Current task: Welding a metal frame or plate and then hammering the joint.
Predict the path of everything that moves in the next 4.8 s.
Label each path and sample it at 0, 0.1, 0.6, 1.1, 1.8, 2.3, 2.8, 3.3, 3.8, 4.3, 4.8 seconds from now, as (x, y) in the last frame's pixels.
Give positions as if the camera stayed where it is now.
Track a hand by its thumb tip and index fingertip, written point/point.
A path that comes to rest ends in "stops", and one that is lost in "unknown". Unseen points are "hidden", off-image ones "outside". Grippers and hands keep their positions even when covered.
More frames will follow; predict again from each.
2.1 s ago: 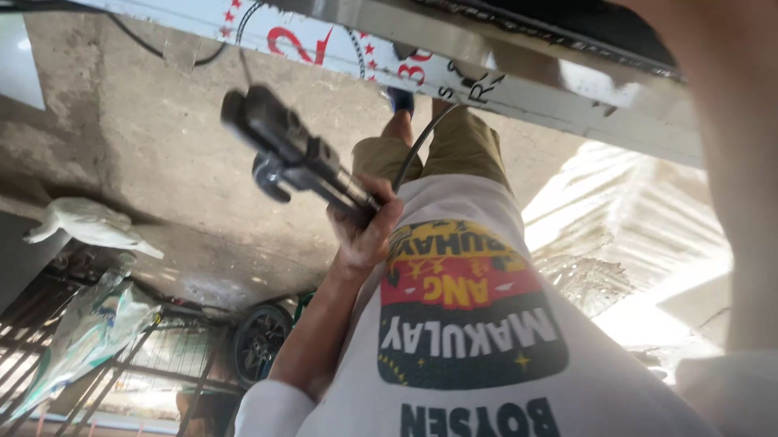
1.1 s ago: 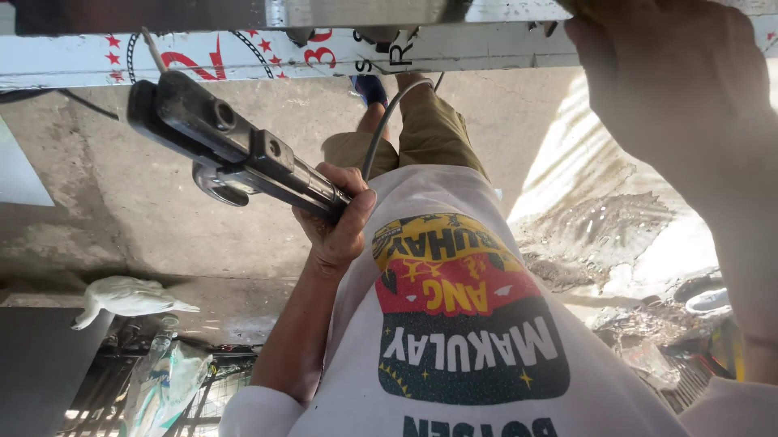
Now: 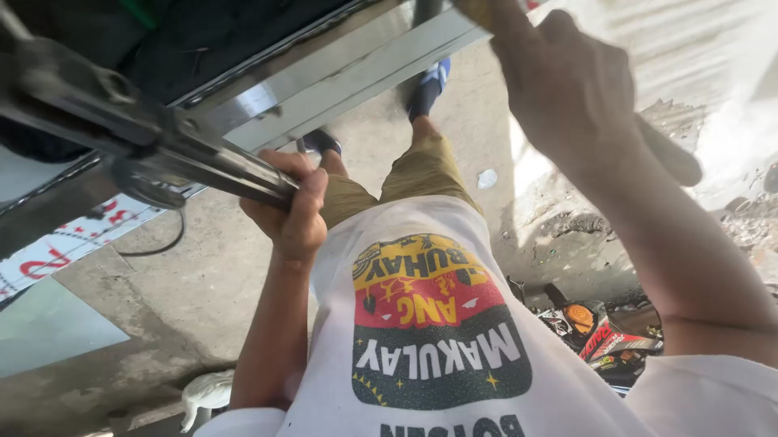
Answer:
black welding electrode holder: (152, 134) (132, 136) (52, 220) (67, 247) (210, 123) (264, 83) (265, 96) (320, 147) (362, 169) (392, 162) (390, 152)
yellow-handled chipping hammer: (553, 73) (677, 135) (503, 95) (381, 126) (686, 66) outside outside outside outside outside hidden
left hand: (319, 172)/(306, 172) (307, 167)/(296, 167) (191, 184)/(190, 190) (205, 200)/(203, 204) (336, 131)/(327, 128) (391, 112)/(382, 112) (393, 105)/(386, 109) (434, 116)/(429, 116) (463, 120)/(457, 119) (482, 108)/(474, 115) (478, 89)/(474, 93)
right hand: (502, 43)/outside (531, 36)/outside (481, 62)/(471, 21) (351, 109)/(361, 104) (650, 57)/outside (724, 3)/outside outside outside outside outside outside

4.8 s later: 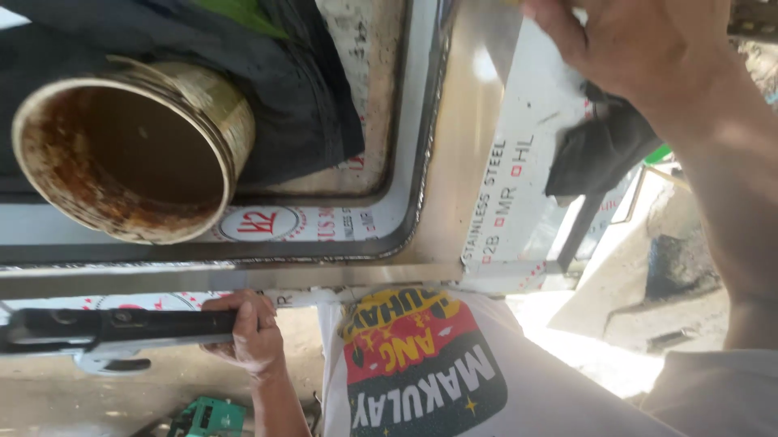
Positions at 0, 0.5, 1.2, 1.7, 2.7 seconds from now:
black welding electrode holder: (122, 331) (137, 300) (162, 297) (157, 295) (172, 288)
yellow-handled chipping hammer: (744, 18) outside outside outside outside
left hand: (248, 301)/(249, 299) (255, 282)/(252, 282) (264, 277)/(258, 277) (260, 275)/(254, 275) (280, 277)/(273, 278)
right hand: (555, 41)/(575, 17) outside outside outside outside

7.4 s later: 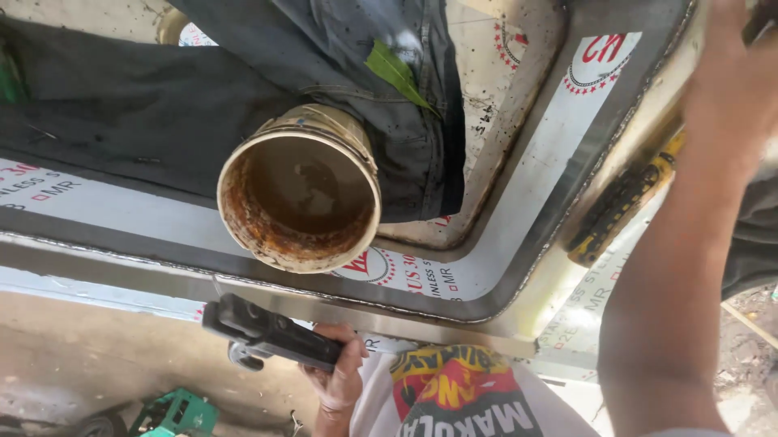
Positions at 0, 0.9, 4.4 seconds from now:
black welding electrode holder: (274, 334) (179, 323) (161, 308)
yellow-handled chipping hammer: (644, 182) (144, 23) hidden
left hand: (355, 343)/(347, 337) (267, 335)/(261, 328) (260, 316)/(257, 311)
right hand: outside/(743, 33) outside unknown

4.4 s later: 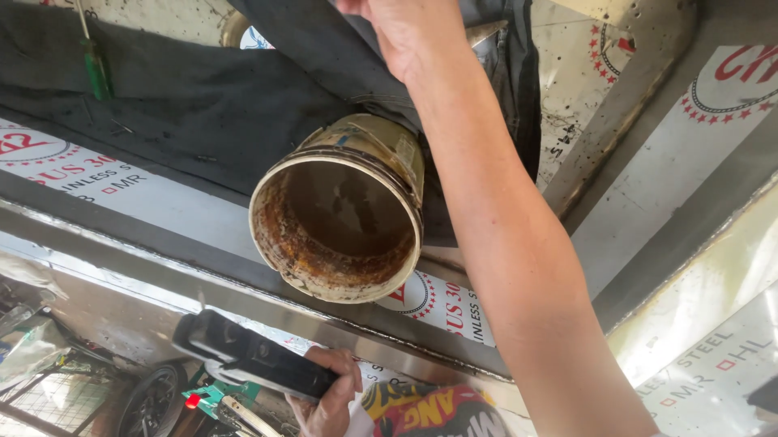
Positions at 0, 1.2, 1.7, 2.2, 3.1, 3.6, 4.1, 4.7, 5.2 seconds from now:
black welding electrode holder: (255, 357) (217, 400) (205, 309) (251, 353) (491, 361) (496, 378) (538, 371) (557, 368) (540, 351)
dark blue rag: hidden hidden hidden hidden hidden hidden outside (610, 182) (610, 161)
left hand: (347, 379)/(340, 368) (327, 406)/(318, 393) (307, 339)/(299, 329) (334, 387)/(325, 374) (292, 404)/(280, 372) unknown

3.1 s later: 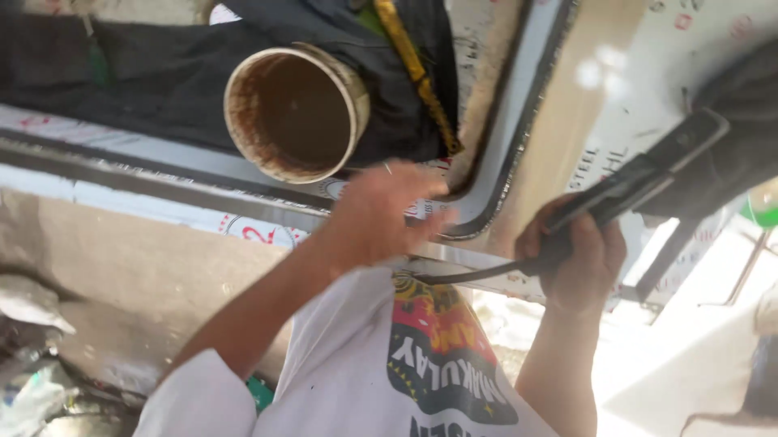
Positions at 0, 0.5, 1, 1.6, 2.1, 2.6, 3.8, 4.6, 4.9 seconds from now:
black welding electrode holder: (626, 188) (623, 229) (662, 235) (680, 239) (657, 232) (651, 230) (697, 105) (669, 126) (694, 95)
dark blue rag: hidden hidden outside (739, 6) outside outside outside stops
right hand: (580, 221)/(556, 214) (663, 230)/(630, 208) (623, 239)/(613, 240) (642, 245)/(634, 239) (621, 241)/(610, 237) (614, 234)/(611, 231) (668, 122)/(739, 121) (657, 130)/(721, 125) (665, 120)/(739, 113)

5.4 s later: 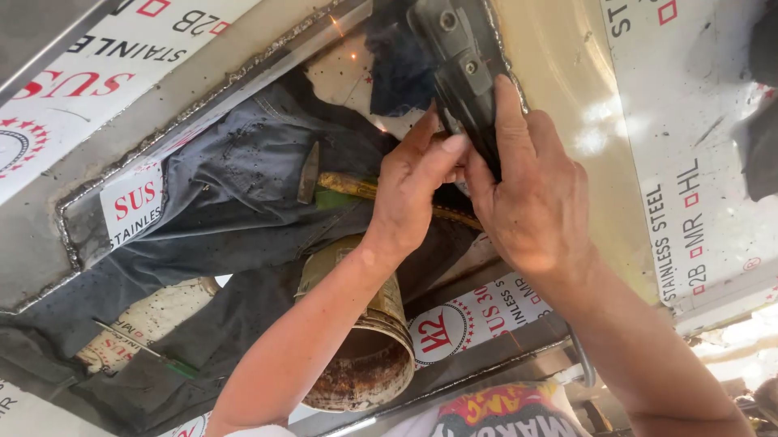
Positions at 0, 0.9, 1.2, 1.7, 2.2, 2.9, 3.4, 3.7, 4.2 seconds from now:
left hand: (453, 140)/(462, 96) (462, 138)/(451, 91) (455, 139)/(458, 113) (466, 142)/(457, 97) (467, 143)/(457, 103) (469, 152)/(458, 111) (467, 143)/(454, 107) (466, 142)/(452, 104) (446, 169)/(448, 142)
right hand: (474, 151)/(508, 77) (483, 140)/(519, 72) (479, 149)/(508, 80) (480, 143)/(510, 67) (478, 140)/(509, 65) (481, 143)/(506, 71) (475, 143)/(504, 65) (477, 142)/(504, 65) (496, 140)/(525, 84)

